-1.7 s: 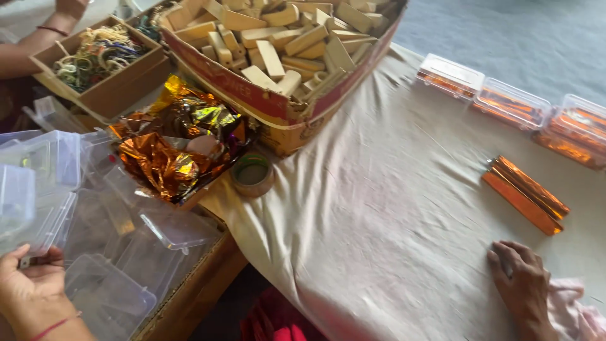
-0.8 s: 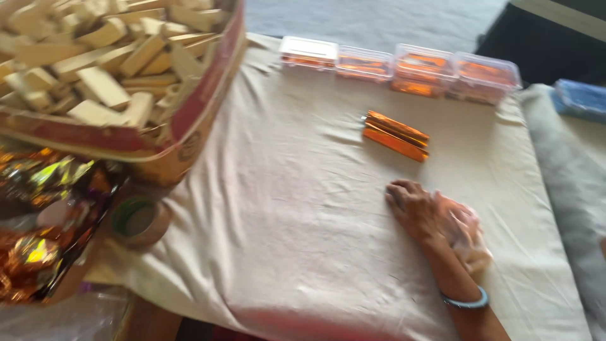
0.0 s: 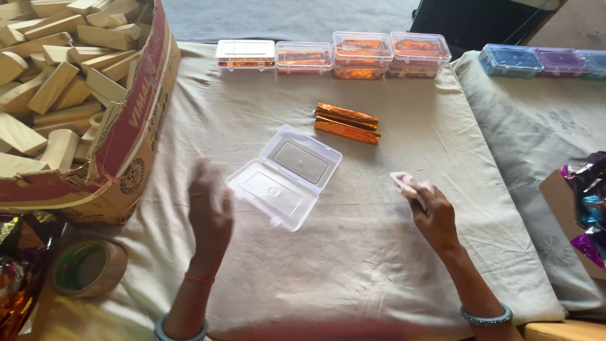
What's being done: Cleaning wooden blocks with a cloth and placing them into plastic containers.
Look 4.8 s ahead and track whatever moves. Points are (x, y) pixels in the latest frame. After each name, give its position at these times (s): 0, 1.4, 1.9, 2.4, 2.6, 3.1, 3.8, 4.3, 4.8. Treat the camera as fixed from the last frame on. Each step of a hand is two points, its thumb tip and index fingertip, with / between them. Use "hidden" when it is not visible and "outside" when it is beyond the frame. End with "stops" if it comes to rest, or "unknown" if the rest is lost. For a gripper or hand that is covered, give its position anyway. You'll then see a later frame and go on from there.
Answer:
clear hinged plastic container: (285, 177) (309, 141) (318, 153) (316, 153) (328, 158) (316, 153) (321, 161) (321, 162) (317, 153)
pale pink cloth: (407, 186) (322, 176) (368, 143) (356, 159) (355, 155) (338, 177) (355, 159) (347, 155) (316, 198)
left hand: (227, 188)/(216, 166) (293, 160)/(301, 147) (306, 171)/(315, 160) (300, 170)/(311, 163) (312, 177)/(321, 166) (298, 171)/(307, 160) (302, 174)/(313, 169) (307, 177)/(317, 169) (299, 169)/(304, 160)
right hand: (413, 202)/(412, 187) (304, 195)/(307, 180) (336, 173)/(338, 155) (329, 184)/(325, 174) (329, 186)/(333, 165) (313, 194)/(312, 184) (323, 185)/(329, 167) (333, 176)/(334, 164) (313, 219)/(312, 216)

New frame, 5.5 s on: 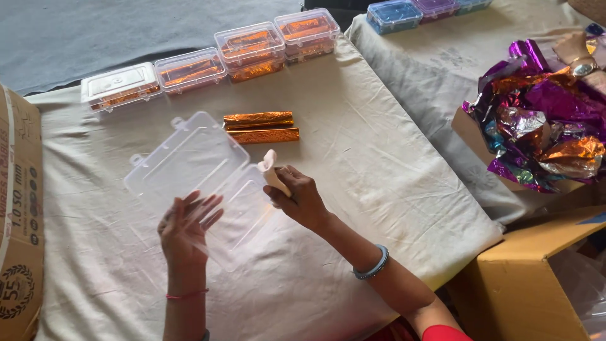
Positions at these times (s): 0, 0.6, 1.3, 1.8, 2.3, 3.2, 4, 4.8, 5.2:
clear hinged plastic container: (206, 188) (209, 193) (229, 193) (260, 210) (256, 203) (280, 224) (267, 223) (259, 200) (262, 203)
pale pink cloth: (272, 173) (275, 190) (302, 166) (228, 167) (263, 217) (215, 225) (275, 186) (301, 160) (242, 207)
left hand: (177, 200)/(198, 195) (179, 212)/(198, 198) (195, 198)/(202, 185) (220, 201)/(242, 194) (241, 208)/(237, 186) (239, 216)/(212, 185) (243, 214)/(217, 184) (251, 228)/(203, 175) (264, 226)/(242, 192)
right hand: (267, 184)/(272, 173) (269, 201)/(272, 180) (286, 176)/(286, 160) (241, 185)/(226, 163) (275, 215)/(264, 202) (224, 243)/(216, 224) (285, 203)/(285, 190) (315, 173)/(304, 161) (266, 206)/(247, 202)

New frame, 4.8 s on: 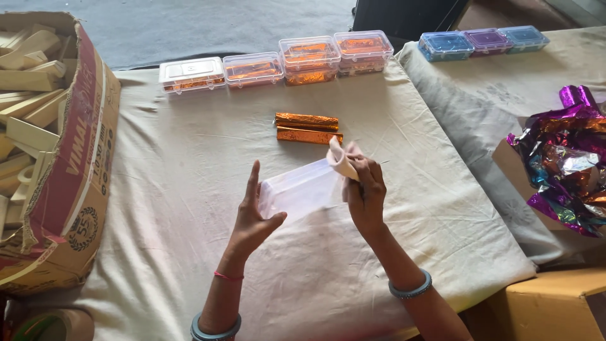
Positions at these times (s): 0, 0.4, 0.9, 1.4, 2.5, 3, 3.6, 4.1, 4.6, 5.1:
clear hinged plastic container: (299, 190) (302, 194) (295, 208) (290, 203) (255, 181) (250, 175) (275, 171) (278, 201) stops
pale pink cloth: (344, 161) (285, 193) (305, 168) (324, 164) (291, 181) (277, 214) (327, 187) (302, 219) (256, 173) (275, 193)
left hand: (288, 215)/(254, 160) (300, 215)/(287, 180) (302, 217)/(269, 166) (264, 194)/(261, 179) (232, 190)/(250, 180) (229, 186)/(238, 178) (264, 192)/(238, 176) (242, 200)/(226, 173) (244, 193)/(233, 173) (236, 190)/(221, 168)
right hand: (354, 174)/(347, 162) (306, 196)/(290, 189) (319, 174)/(304, 166) (328, 176)/(321, 168) (293, 209)/(286, 185) (287, 232)/(283, 225) (343, 178)/(328, 174) (305, 226)/(296, 213) (271, 190)/(265, 173) (291, 210)/(282, 206)

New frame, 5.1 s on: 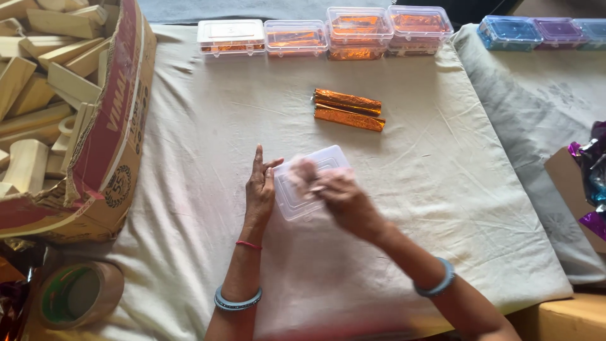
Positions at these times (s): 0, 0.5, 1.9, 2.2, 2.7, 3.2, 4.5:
clear hinged plastic container: (312, 182) (319, 186) (342, 169) (333, 177) (309, 167) (316, 161) (326, 156)
pale pink cloth: (310, 177) (287, 193) (318, 187) (368, 131) (365, 160) (351, 153) (314, 184)
left hand: (268, 169)/(256, 144) (273, 168)/(253, 147) (322, 187)/(320, 178) (321, 193)/(284, 147) (281, 172)/(272, 156) (294, 175)/(301, 173) (301, 181)/(323, 167)
right hand: (325, 197)/(315, 192) (298, 217)/(289, 211) (328, 199)/(322, 194) (386, 141)/(372, 139) (375, 166)/(368, 150) (351, 174)/(351, 153) (316, 213)/(312, 191)

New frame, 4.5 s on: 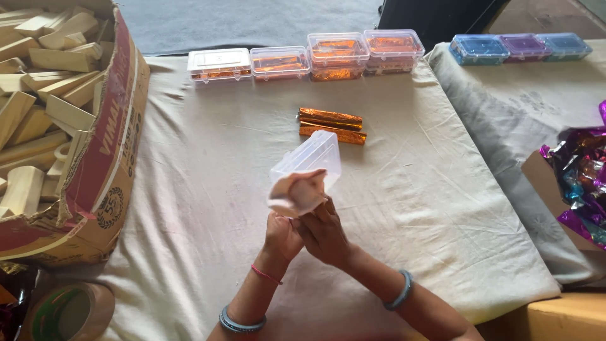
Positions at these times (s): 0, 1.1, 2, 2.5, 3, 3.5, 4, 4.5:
clear hinged plastic container: (308, 164) (311, 179) (290, 176) (300, 179) (293, 190) (300, 184) (294, 184) (288, 179)
pale pink cloth: (298, 191) (337, 167) (366, 165) (264, 185) (307, 164) (286, 187) (268, 198) (326, 165)
left hand: (285, 189)/(306, 175) (323, 218)/(299, 176) (237, 173)/(247, 164) (240, 176)/(260, 155) (247, 178)/(261, 156) (258, 180)/(278, 169) (234, 178)/(268, 164) (277, 188)/(276, 184)
right hand: (302, 219)/(296, 198) (329, 170)/(330, 159) (353, 173)/(357, 177) (265, 199)/(264, 184) (306, 182)/(301, 164) (291, 201)/(285, 188) (276, 211)/(263, 201) (329, 179)/(324, 168)

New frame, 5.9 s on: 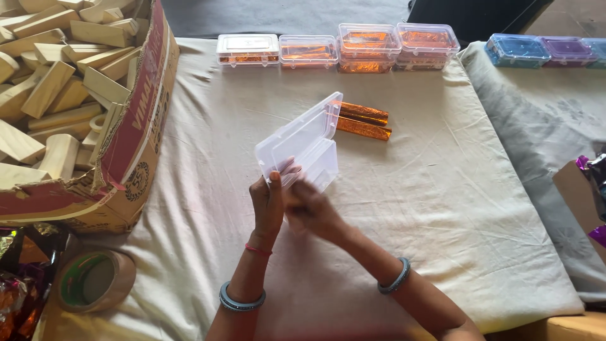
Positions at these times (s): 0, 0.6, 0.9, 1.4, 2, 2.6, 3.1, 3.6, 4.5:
clear hinged plastic container: (301, 152) (309, 164) (304, 159) (298, 158) (308, 163) (303, 155) (304, 159) (304, 155) (279, 160)
pale pink cloth: (298, 208) (325, 174) (311, 186) (320, 154) (326, 172) (299, 214) (321, 168) (302, 210) (431, 209)
left hand: (273, 171)/(289, 159) (285, 174)/(297, 166) (284, 177)/(297, 168) (278, 172)/(289, 161) (284, 176)/(297, 167) (283, 176)/(298, 166) (287, 176)/(299, 166) (286, 179)/(296, 169) (237, 149)/(239, 151)
right hand: (291, 206)/(286, 196) (326, 184)/(323, 174) (312, 199)/(309, 189) (318, 170)/(313, 157) (318, 178)/(322, 175) (295, 222)/(285, 215) (322, 184)/(315, 174) (307, 228)/(295, 224) (332, 164)/(327, 165)

